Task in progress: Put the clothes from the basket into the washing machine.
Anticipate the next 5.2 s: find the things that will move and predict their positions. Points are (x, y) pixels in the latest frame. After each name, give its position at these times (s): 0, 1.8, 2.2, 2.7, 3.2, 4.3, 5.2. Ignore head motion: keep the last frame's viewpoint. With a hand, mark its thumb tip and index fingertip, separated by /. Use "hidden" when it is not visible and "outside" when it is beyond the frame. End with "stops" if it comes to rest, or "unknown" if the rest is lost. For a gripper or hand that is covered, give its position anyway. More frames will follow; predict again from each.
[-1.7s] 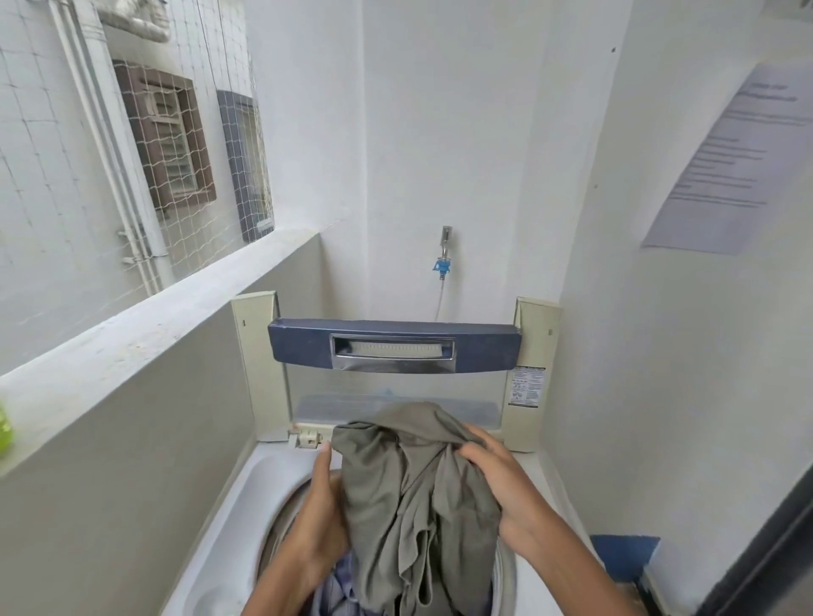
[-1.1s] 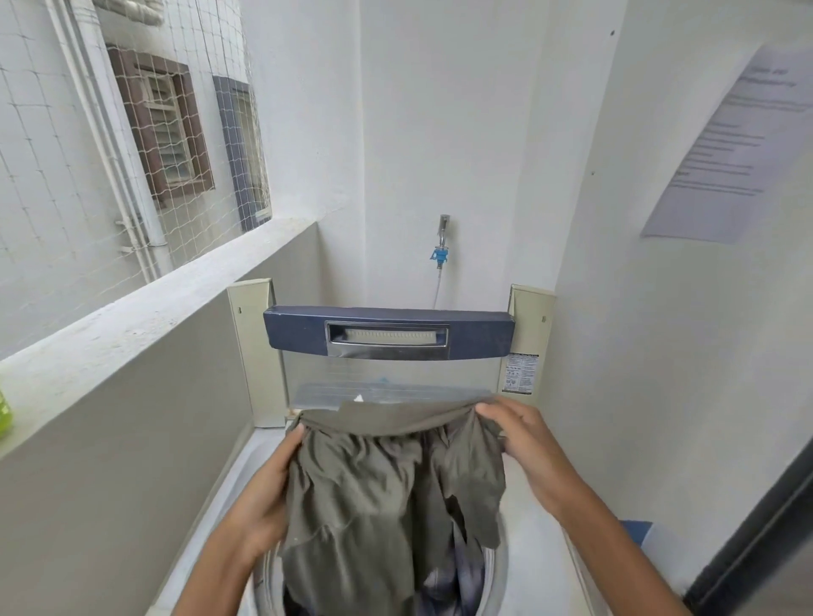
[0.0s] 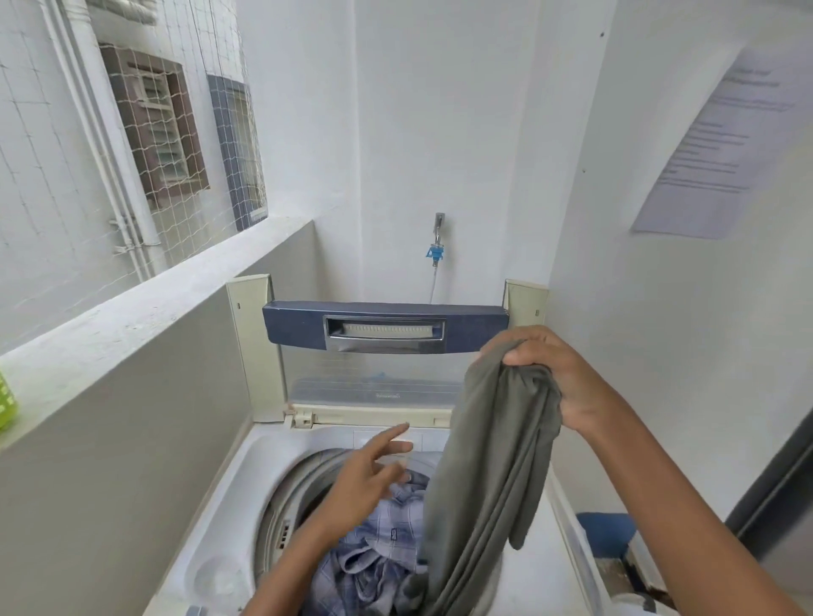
olive green T-shirt: (489, 483) (381, 434) (359, 572) stops
white T-shirt: hidden hidden hidden hidden outside outside (707, 451)
left hand: (408, 458)/(412, 425) (217, 311)/(224, 267) (346, 544)/(340, 546) (598, 522)/(593, 522) (664, 611)/outside outside (704, 395)/(691, 394)
right hand: (510, 367)/(485, 368) (544, 290)/(536, 280) (468, 519)/(464, 523) (717, 557)/(706, 553) outside outside (663, 600)/(669, 595)

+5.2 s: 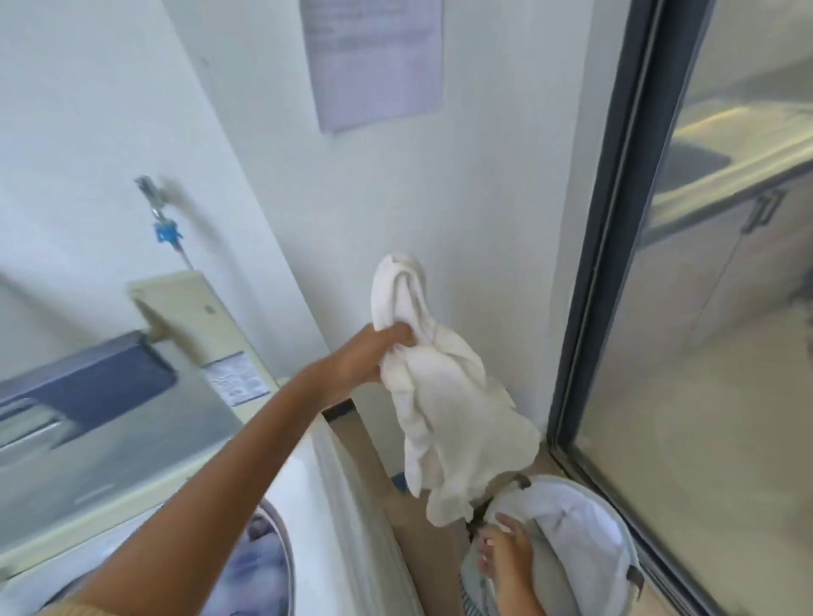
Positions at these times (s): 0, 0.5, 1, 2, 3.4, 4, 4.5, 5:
white T-shirt: (445, 400) (125, 424) outside outside outside outside outside hidden
right hand: (480, 534)/(489, 520) (275, 510)/(274, 506) (123, 462)/(104, 479) outside outside outside outside unknown

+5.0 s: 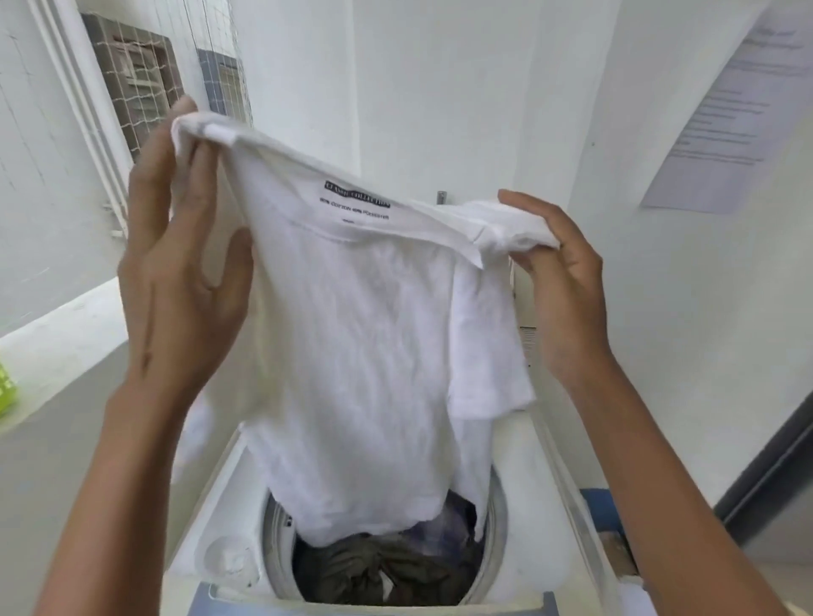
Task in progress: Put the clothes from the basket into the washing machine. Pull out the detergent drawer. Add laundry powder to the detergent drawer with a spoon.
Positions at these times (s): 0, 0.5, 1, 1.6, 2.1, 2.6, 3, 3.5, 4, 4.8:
white T-shirt: (362, 343) (363, 407) (384, 545) (405, 537) stops
white detergent drawer: hidden hidden (392, 422) (392, 421) (392, 425) (388, 440) stops
left hand: (234, 225)/(203, 128) (264, 293)/(303, 237) (345, 522)/(342, 474) (391, 416)/(386, 431) (382, 406)/(388, 429) (375, 432)/(380, 459) (378, 438)/(386, 458) (342, 452)/(354, 455) (274, 446)/(286, 446) outside
right hand: (521, 247)/(500, 198) (502, 272)/(479, 259) (455, 501)/(449, 484) (491, 481)/(509, 494) (479, 499)/(489, 453) (479, 499)/(487, 452) (479, 503)/(488, 456) (488, 516)/(490, 462) (420, 474)/(419, 484) (126, 485)/(110, 496)

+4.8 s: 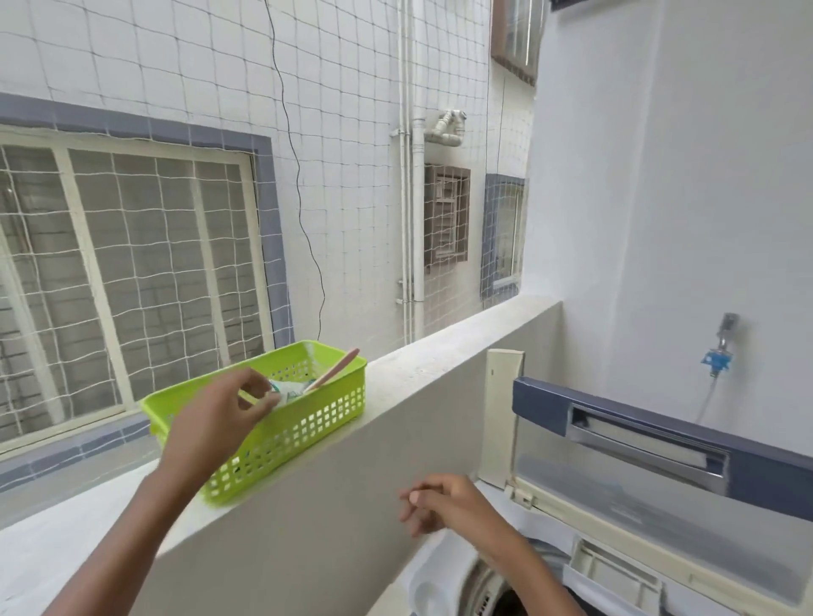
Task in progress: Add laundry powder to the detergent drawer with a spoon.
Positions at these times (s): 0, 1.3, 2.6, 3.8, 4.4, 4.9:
pink plastic spoon: (329, 373) (311, 367) (445, 374) (650, 586) (584, 484) (357, 346)
laundry powder packet: (287, 392) (279, 411) (257, 410) stops
left hand: (283, 397)/(273, 396) (274, 398)/(263, 402) (376, 371)/(375, 375) outside/(576, 570) (497, 486)/(502, 476) (244, 382)/(241, 373)
right hand: (410, 497)/(401, 499) (303, 353)/(299, 362) (475, 351)/(471, 357) (661, 604)/(653, 584) (617, 482)/(609, 482) (384, 322)/(378, 329)

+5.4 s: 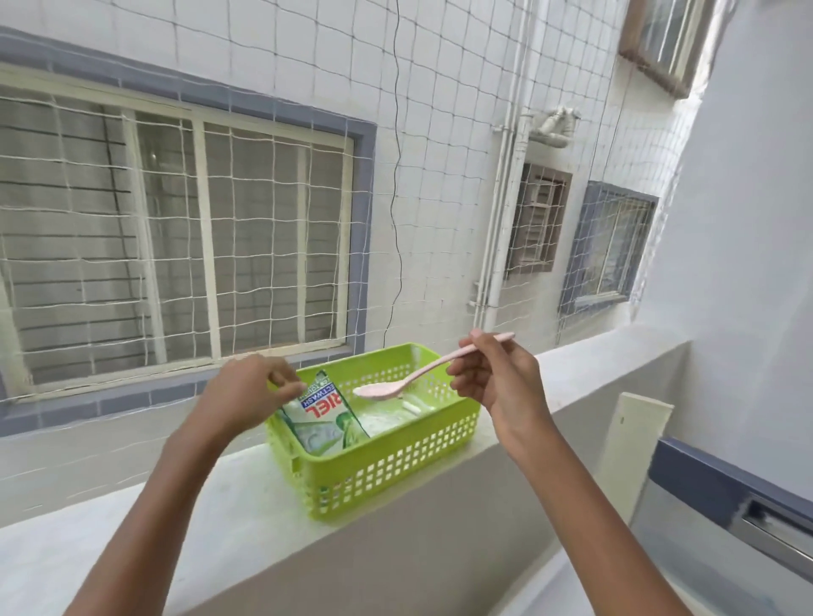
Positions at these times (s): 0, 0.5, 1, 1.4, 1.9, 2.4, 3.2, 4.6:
pink plastic spoon: (429, 367) (445, 351) (407, 383) (424, 376) (452, 379) (519, 386) outside (680, 529)
laundry powder packet: (323, 417) (359, 415) (378, 412) (383, 412) (388, 410) hidden hidden (392, 413)
left hand: (309, 388)/(301, 387) (369, 401)/(373, 393) (389, 420)/(384, 372) (393, 412)/(383, 364) (398, 410)/(387, 367) (440, 370)/(425, 341) outside (546, 530)/(564, 535)
right hand: (470, 330)/(460, 345) (487, 320)/(476, 332) (398, 374)/(398, 383) (431, 348)/(424, 366) (489, 340)/(480, 359) (572, 358)/(561, 373) outside (751, 551)/(743, 552)

